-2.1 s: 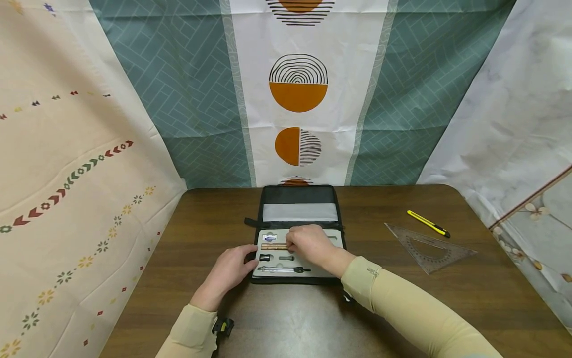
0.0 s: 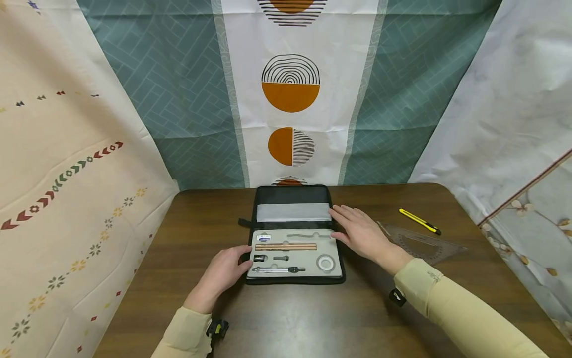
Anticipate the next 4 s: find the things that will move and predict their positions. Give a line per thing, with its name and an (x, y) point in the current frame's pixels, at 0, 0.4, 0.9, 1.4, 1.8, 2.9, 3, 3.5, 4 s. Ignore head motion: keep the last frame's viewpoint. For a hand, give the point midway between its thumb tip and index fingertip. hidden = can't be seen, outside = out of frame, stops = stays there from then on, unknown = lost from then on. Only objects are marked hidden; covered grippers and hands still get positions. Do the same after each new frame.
right hand: (329, 224) (347, 219) (364, 216) (382, 213) (396, 211) (423, 225) (424, 227) (426, 231) (423, 228)

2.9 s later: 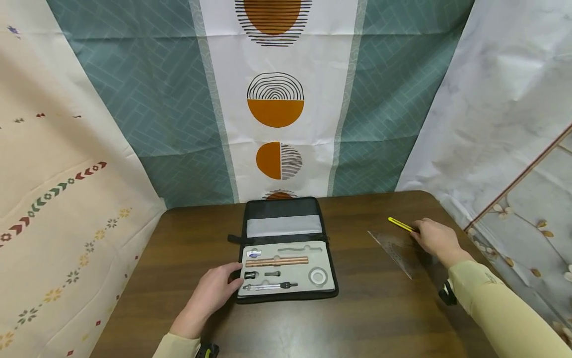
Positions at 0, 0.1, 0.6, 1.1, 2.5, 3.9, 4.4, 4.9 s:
yellow and black utility knife: (408, 229) (408, 229) (408, 231) (408, 229) (367, 234) (367, 240) (363, 237) (361, 239)
right hand: (411, 231) (413, 234) (415, 238) (411, 235) (376, 237) (360, 238) (359, 241) (357, 243)

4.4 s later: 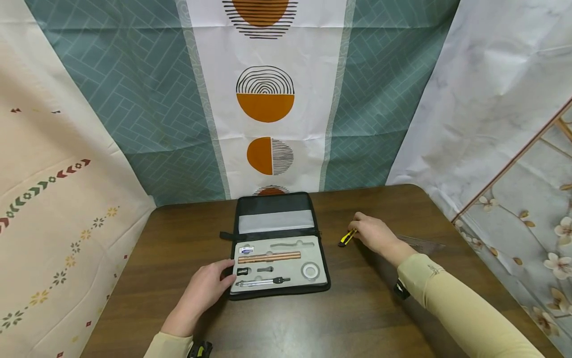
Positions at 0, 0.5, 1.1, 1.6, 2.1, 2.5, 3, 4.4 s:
yellow and black utility knife: (352, 233) (349, 236) (347, 234) (335, 229) (318, 234) (304, 239) (294, 242) (291, 245)
right hand: (350, 236) (349, 238) (347, 236) (336, 232) (317, 237) (304, 242) (294, 245) (290, 246)

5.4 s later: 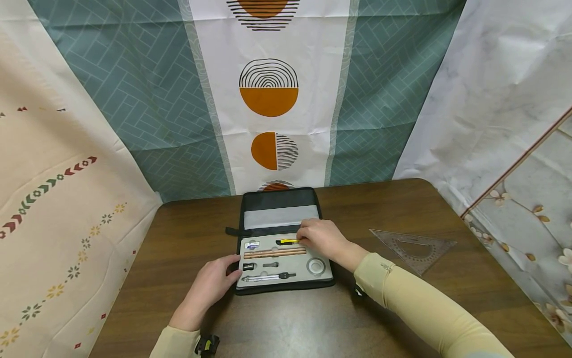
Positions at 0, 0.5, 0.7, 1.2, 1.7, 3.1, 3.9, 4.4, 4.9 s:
left hand: (237, 267) (237, 267) (237, 267) (237, 267) (237, 267) (232, 238) (233, 218) (235, 216) (238, 221)
right hand: (296, 243) (297, 243) (297, 242) (298, 243) (309, 252) (325, 280) stops

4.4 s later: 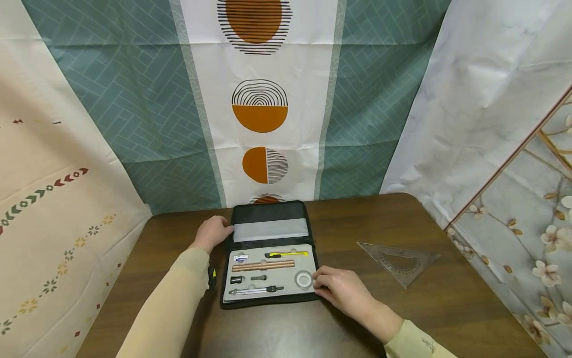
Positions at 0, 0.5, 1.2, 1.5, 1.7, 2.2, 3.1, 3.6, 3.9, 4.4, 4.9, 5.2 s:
left hand: (226, 227) (229, 232) (228, 232) (226, 229) (226, 225) (224, 215) (220, 219) (220, 225) stops
right hand: (312, 291) (312, 291) (312, 291) (312, 291) (312, 291) (312, 290) (311, 290) (317, 295) (319, 299) (320, 301) (333, 287) (364, 275)

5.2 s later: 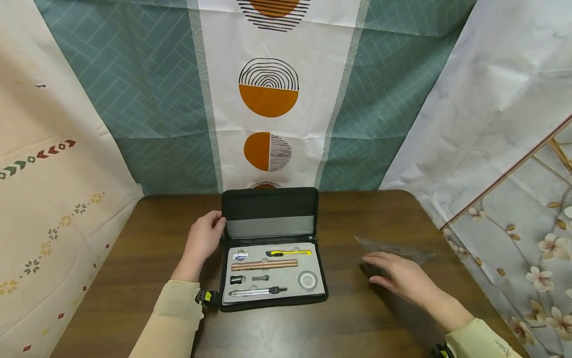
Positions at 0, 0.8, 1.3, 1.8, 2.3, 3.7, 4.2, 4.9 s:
clear plastic set square: (399, 254) (399, 254) (398, 258) (397, 263) (398, 263) (397, 266) (393, 260) (395, 264)
right hand: (364, 271) (392, 279) (394, 279) (394, 278) (396, 279) (389, 279) (386, 274) (390, 276)

